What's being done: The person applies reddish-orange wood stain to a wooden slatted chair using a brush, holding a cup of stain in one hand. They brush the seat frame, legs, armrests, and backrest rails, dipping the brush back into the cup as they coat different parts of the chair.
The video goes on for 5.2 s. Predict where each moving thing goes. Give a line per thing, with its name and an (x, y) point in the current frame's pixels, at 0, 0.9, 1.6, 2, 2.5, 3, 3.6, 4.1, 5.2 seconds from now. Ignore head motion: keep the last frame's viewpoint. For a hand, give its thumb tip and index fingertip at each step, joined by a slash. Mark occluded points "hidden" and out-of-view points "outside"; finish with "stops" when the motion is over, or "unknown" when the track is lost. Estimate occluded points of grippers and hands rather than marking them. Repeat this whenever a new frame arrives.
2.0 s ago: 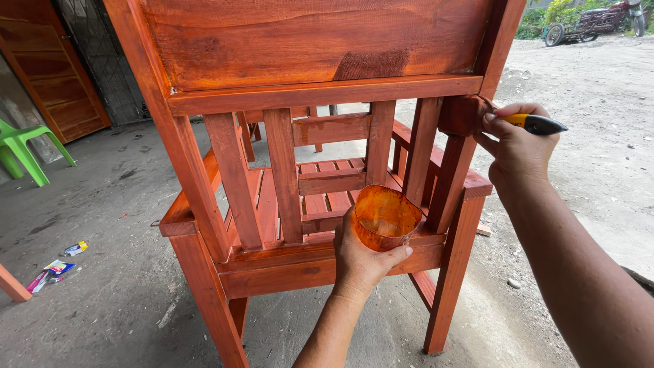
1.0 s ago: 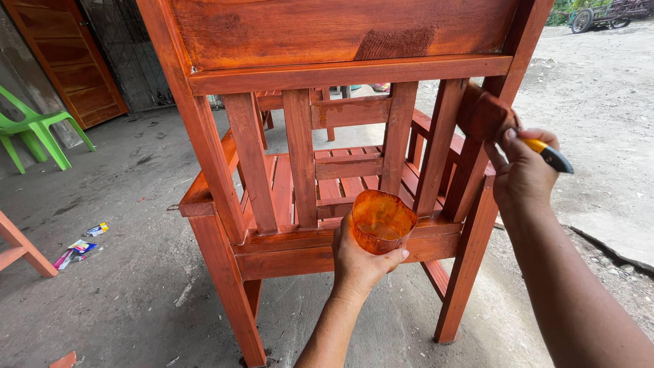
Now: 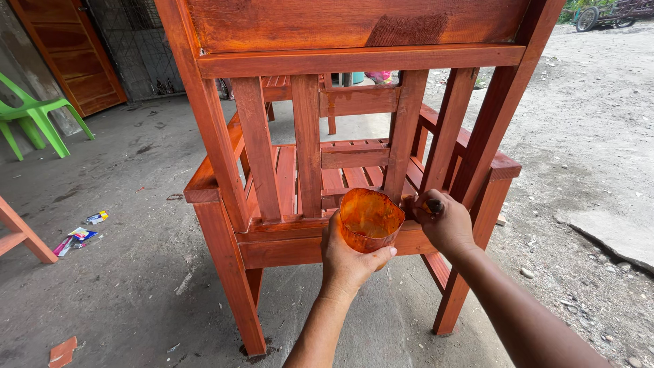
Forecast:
orange-stained plastic cup: (369, 221) (356, 223) (359, 224) (358, 223) (365, 221) (384, 219) (373, 251) (365, 255) (287, 260)
brush with yellow and black handle: (425, 205) (429, 177) (446, 160) (478, 108) (472, 174) (449, 209) (450, 203) (382, 261) (340, 202)
left hand: (393, 250)/(351, 208) (382, 252)/(336, 213) (385, 252)/(336, 209) (383, 251)/(339, 211) (389, 249)/(349, 210) (408, 245)/(370, 208) (391, 280)/(352, 234) (392, 290)/(349, 238) (312, 277)/(276, 247)
right hand: (416, 207)/(419, 204) (415, 174)/(422, 175) (435, 150)/(445, 154) (463, 98)/(478, 105) (461, 178)/(465, 179) (443, 221)/(446, 224) (443, 218)/(440, 212) (377, 279)/(370, 273) (341, 202)/(350, 199)

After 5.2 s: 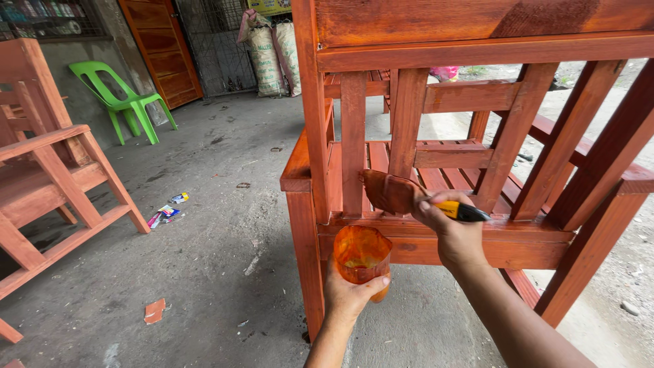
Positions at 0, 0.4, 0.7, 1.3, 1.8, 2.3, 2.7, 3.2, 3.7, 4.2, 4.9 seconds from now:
orange-stained plastic cup: (363, 257) (336, 257) (340, 257) (337, 257) (318, 258) (301, 261) (301, 263) (304, 261) (304, 257) (303, 257) (305, 250)
brush with yellow and black handle: (424, 202) (382, 209) (375, 189) (361, 218) (376, 206) (350, 210) (354, 210) (355, 216) (370, 232) (370, 222) (361, 120)
left hand: (388, 276)/(351, 242) (361, 276)/(325, 245) (364, 277)/(327, 244) (362, 276)/(326, 246) (342, 276)/(308, 246) (326, 280)/(293, 252) (325, 280)/(292, 253) (328, 276)/(294, 249) (327, 273)/(294, 247) (327, 273)/(294, 246) (329, 267)/(293, 239)
right hand: (426, 203)/(436, 200) (381, 218)/(383, 214) (377, 194)/(376, 194) (370, 226)/(365, 221) (369, 207)/(371, 204) (339, 206)/(348, 207) (346, 207)/(350, 208) (348, 213)/(354, 214) (368, 221)/(379, 224) (361, 216)/(368, 218) (351, 125)/(356, 122)

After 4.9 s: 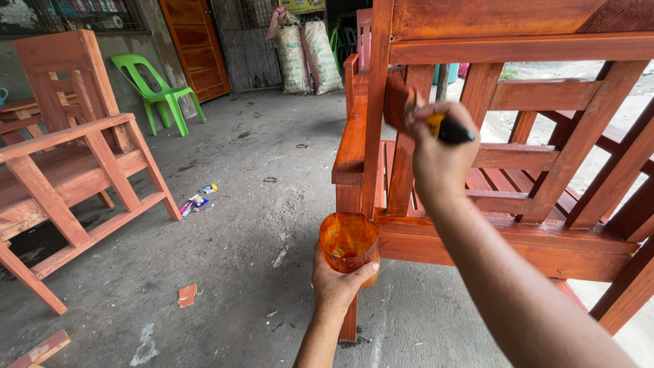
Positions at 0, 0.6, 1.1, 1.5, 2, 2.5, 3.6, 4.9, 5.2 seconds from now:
orange-stained plastic cup: (349, 244) (360, 241) (377, 233) (378, 237) (370, 239) (380, 235) (368, 243) (365, 246) (362, 251)
brush with yellow and black handle: (424, 117) (413, 216) (458, 110) (431, 181) (425, 189) (439, 130) (453, 176) (431, 195) (422, 213)
left hand: (374, 263)/(337, 232) (385, 260)/(349, 230) (405, 253)/(365, 220) (406, 257)/(368, 225) (397, 256)/(360, 226) (408, 254)/(367, 221) (394, 261)/(357, 232) (391, 264)/(353, 235) (387, 269)/(353, 240)
right hand: (413, 121)/(420, 118) (418, 224)/(413, 223) (456, 128)/(455, 126) (430, 204)/(427, 200) (436, 202)/(425, 200) (441, 148)/(436, 148) (445, 175)/(450, 172) (421, 196)/(422, 197) (427, 219)/(419, 222)

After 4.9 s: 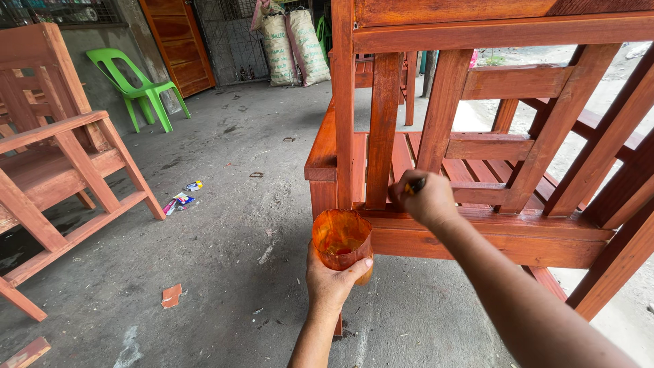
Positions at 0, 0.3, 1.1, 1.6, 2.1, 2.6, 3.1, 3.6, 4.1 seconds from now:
orange-stained plastic cup: (342, 242) (340, 247) (363, 241) (373, 232) (368, 236) (373, 233) (379, 224) (382, 226) (386, 219)
brush with yellow and black handle: (409, 188) (400, 207) (442, 200) (436, 209) (457, 215) (439, 190) (464, 118) (432, 227) (481, 64)
left hand: (368, 260)/(331, 231) (366, 265)/(331, 236) (387, 258)/(350, 227) (399, 252)/(362, 221) (394, 255)/(358, 224) (400, 254)/(362, 221) (405, 243)/(365, 213) (407, 248)/(369, 214) (413, 241)/(372, 205)
right hand: (399, 189)/(400, 191) (405, 213)/(397, 216) (443, 201)/(438, 201) (443, 216)/(437, 212) (464, 222)/(461, 220) (444, 192)/(437, 193) (456, 134)/(454, 136) (434, 242)/(426, 240) (478, 70)/(478, 69)

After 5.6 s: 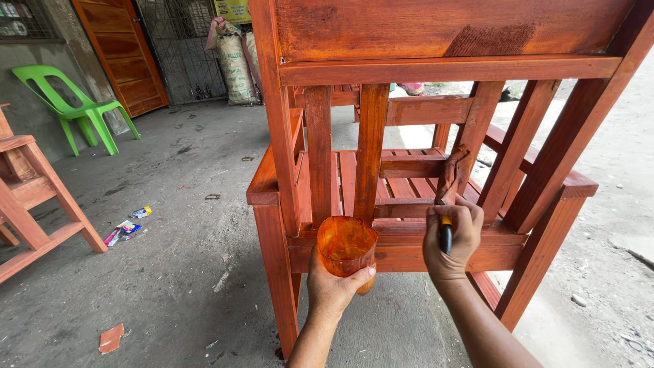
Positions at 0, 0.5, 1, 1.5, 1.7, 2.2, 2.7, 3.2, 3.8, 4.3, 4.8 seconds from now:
orange-stained plastic cup: (346, 248) (341, 251) (338, 255) (323, 252) (313, 251) (326, 251) (326, 254) (348, 269) (354, 270) (369, 273) (362, 273)
brush with yellow and black handle: (447, 204) (402, 213) (429, 241) (389, 247) (370, 255) (467, 247) (372, 252) (427, 230) (382, 286) (433, 248) (432, 226)
left hand: (373, 269)/(333, 236) (369, 269)/(328, 238) (363, 273)/(325, 242) (349, 265)/(315, 240) (340, 265)/(305, 240) (351, 266)/(314, 240) (352, 271)/(317, 245) (373, 293)/(331, 255) (384, 296)/(344, 255) (391, 295)/(357, 261) (385, 296)/(349, 261)
right hand: (432, 208)/(441, 210) (393, 221)/(399, 221) (415, 246)/(424, 246) (378, 256)/(384, 255) (363, 265)/(369, 264) (460, 247)/(465, 250) (374, 261)/(377, 260) (420, 240)/(429, 237) (380, 292)/(377, 296) (434, 253)/(442, 252) (424, 228)/(433, 229)

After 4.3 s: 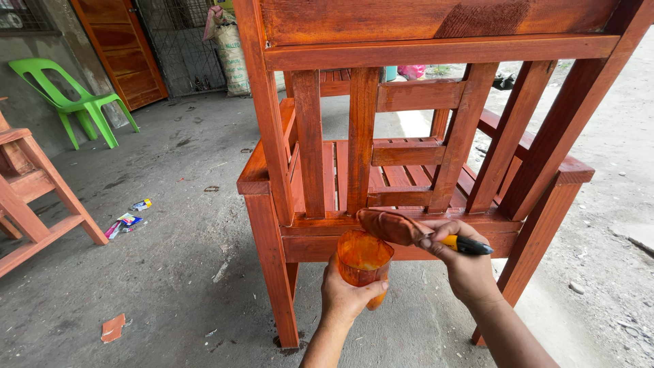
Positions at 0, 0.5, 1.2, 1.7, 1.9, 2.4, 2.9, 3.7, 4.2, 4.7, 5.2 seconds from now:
orange-stained plastic cup: (364, 262) (357, 262) (337, 265) (322, 264) (324, 263) (323, 261) (345, 258) (355, 255) (357, 255) (360, 255) (363, 252)
brush with yellow and black handle: (427, 236) (426, 214) (388, 226) (395, 219) (366, 223) (356, 230) (443, 221) (476, 222) (465, 220) (464, 221) (521, 224)
left hand: (386, 283)/(352, 250) (380, 284)/(344, 250) (363, 287)/(323, 255) (348, 285)/(310, 254) (349, 284)/(311, 254) (349, 281)/(310, 255) (369, 279)/(330, 248) (382, 278)/(342, 244) (383, 279)/(342, 245) (387, 279)/(347, 244) (390, 276)/(350, 241)
right hand: (427, 241)/(436, 240) (418, 216)/(427, 217) (388, 237)/(387, 234) (397, 222)/(395, 223) (362, 220)/(359, 223) (365, 235)/(357, 234) (441, 230)/(439, 231) (476, 223)/(473, 227) (469, 222)/(465, 227) (470, 224)/(462, 226) (518, 229)/(517, 229)

